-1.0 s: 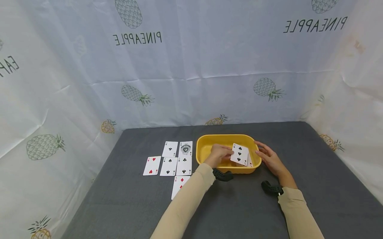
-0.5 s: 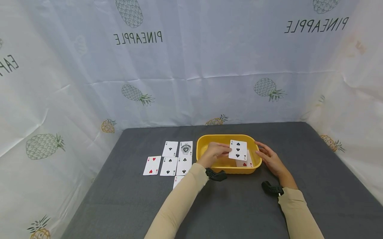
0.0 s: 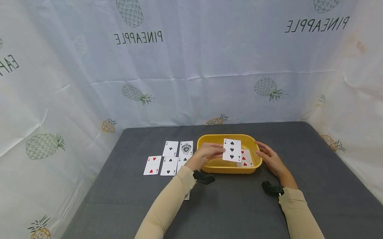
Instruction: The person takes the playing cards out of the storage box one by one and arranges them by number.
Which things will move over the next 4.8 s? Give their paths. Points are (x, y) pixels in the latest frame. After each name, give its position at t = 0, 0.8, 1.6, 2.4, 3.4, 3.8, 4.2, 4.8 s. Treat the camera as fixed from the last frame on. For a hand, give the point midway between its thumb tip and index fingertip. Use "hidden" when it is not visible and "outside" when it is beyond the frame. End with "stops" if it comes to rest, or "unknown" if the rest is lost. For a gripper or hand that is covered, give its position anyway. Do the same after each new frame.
three of spades playing card: (232, 150) (210, 158) (180, 177) (165, 183) (164, 187) stops
left hand: (225, 150) (202, 158) (173, 177) (158, 186) (156, 189) (154, 188) (158, 179) (184, 165)

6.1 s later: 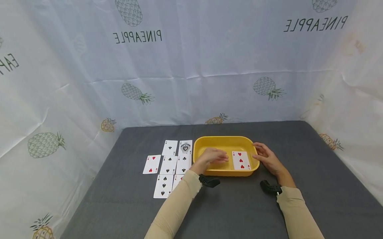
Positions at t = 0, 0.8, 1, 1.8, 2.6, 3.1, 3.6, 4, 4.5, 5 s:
three of hearts playing card: (241, 161) (242, 161) (243, 160) (242, 161) (244, 160) (242, 157) (239, 153) (234, 153) (219, 154) (203, 158)
left hand: (228, 155) (236, 156) (238, 156) (236, 153) (239, 157) (237, 155) (234, 151) (229, 149) (213, 151) (197, 155)

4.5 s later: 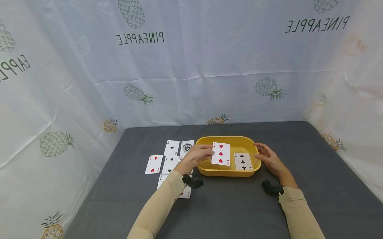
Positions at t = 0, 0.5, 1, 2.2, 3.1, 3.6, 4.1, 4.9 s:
three of hearts playing card: (221, 154) (205, 158) (187, 164) (149, 182) (148, 186) stops
left hand: (215, 151) (198, 155) (180, 162) (141, 182) (140, 185) (136, 184) (146, 176) (180, 156)

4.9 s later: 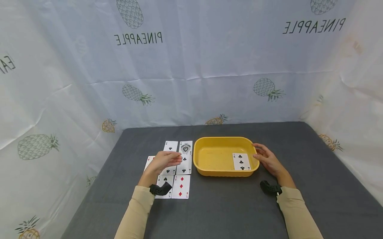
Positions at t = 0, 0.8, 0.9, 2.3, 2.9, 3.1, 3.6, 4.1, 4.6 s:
left hand: (179, 156) (216, 153) (221, 153) (236, 156) (233, 152) (234, 152) (233, 151) (239, 155) (239, 158)

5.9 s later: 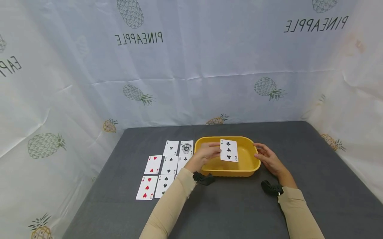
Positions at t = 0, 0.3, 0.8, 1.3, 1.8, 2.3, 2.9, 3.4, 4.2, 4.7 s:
three of clubs playing card: (229, 151) (220, 149) (204, 151) (191, 153) (179, 157) (156, 165) (139, 173) (129, 182) (129, 185) (129, 187)
left hand: (222, 148) (213, 147) (197, 149) (183, 152) (170, 155) (149, 164) (131, 172) (120, 182) stops

